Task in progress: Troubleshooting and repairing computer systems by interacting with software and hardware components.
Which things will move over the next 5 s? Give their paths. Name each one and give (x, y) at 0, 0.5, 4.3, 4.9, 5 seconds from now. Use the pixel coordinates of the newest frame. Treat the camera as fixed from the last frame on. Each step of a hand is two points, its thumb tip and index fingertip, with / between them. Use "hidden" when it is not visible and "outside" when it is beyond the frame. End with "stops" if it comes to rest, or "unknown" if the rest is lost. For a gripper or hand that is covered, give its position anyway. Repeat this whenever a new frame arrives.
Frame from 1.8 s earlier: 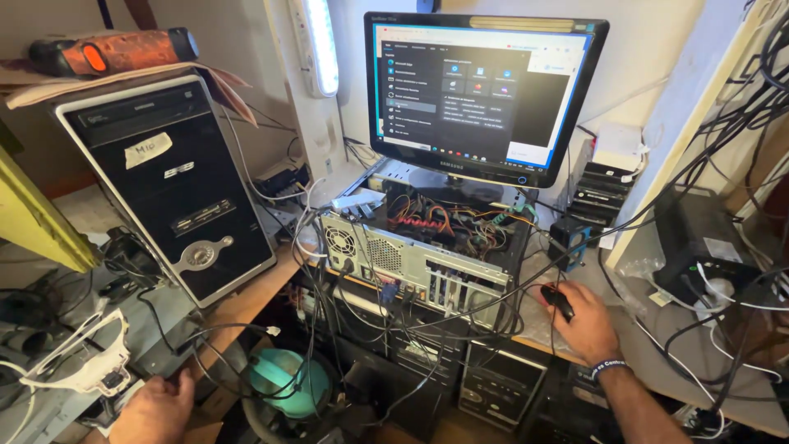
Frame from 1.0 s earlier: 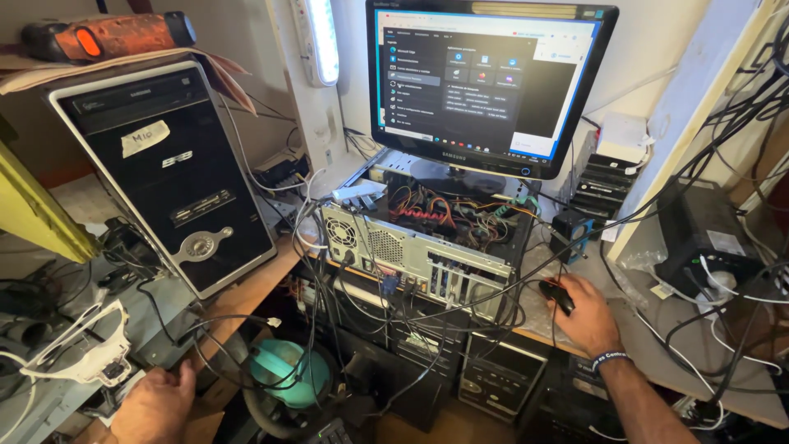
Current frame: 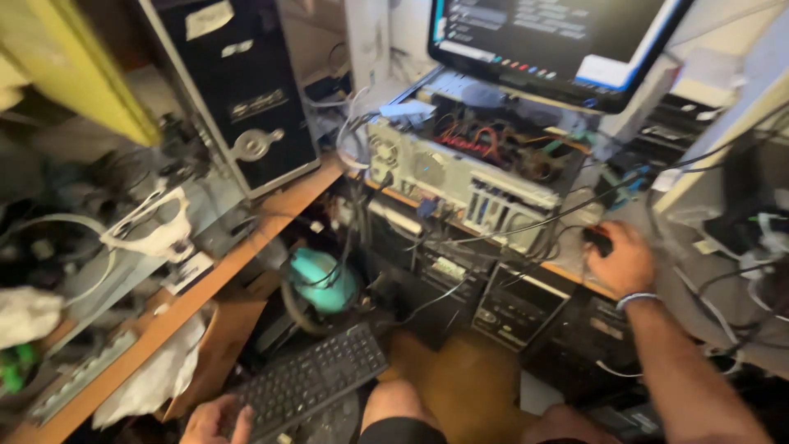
left hand: (247, 409)/(234, 399) outside unknown
right hand: (589, 245)/(599, 224) (481, 308)/(480, 299) (578, 247)/(585, 217) stops

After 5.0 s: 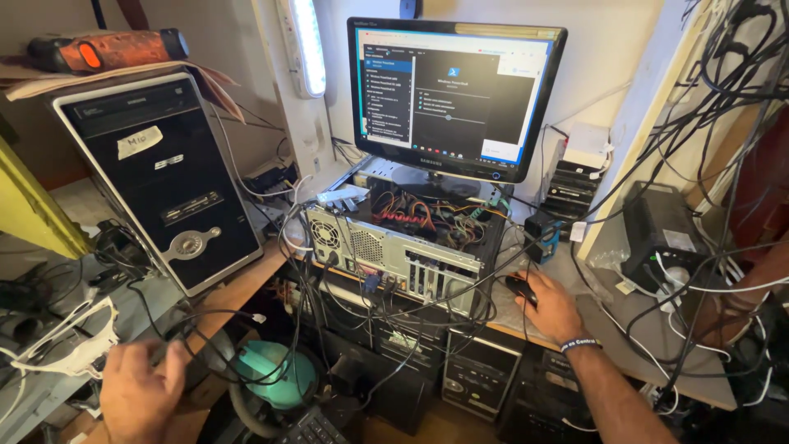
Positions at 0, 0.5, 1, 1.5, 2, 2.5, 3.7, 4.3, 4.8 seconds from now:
left hand: (177, 346)/(156, 347) (145, 337)/(148, 363) (136, 345)/(135, 366) (149, 341)/(127, 362) (152, 339)/(121, 370) (156, 333)/(125, 362) (166, 332)/(144, 346) (161, 335)/(130, 358) (159, 333)/(125, 357)

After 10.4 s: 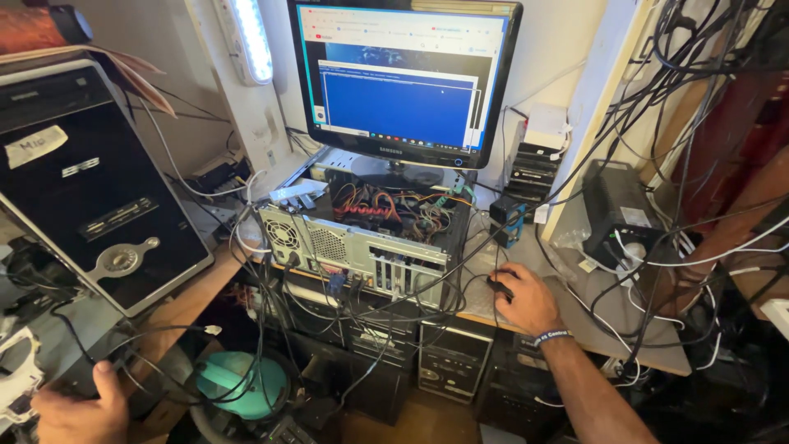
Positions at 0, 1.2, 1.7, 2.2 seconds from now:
left hand: (99, 358)/(61, 398) (114, 381)/(79, 407) (99, 367)/(65, 388) (102, 366)/(86, 385)

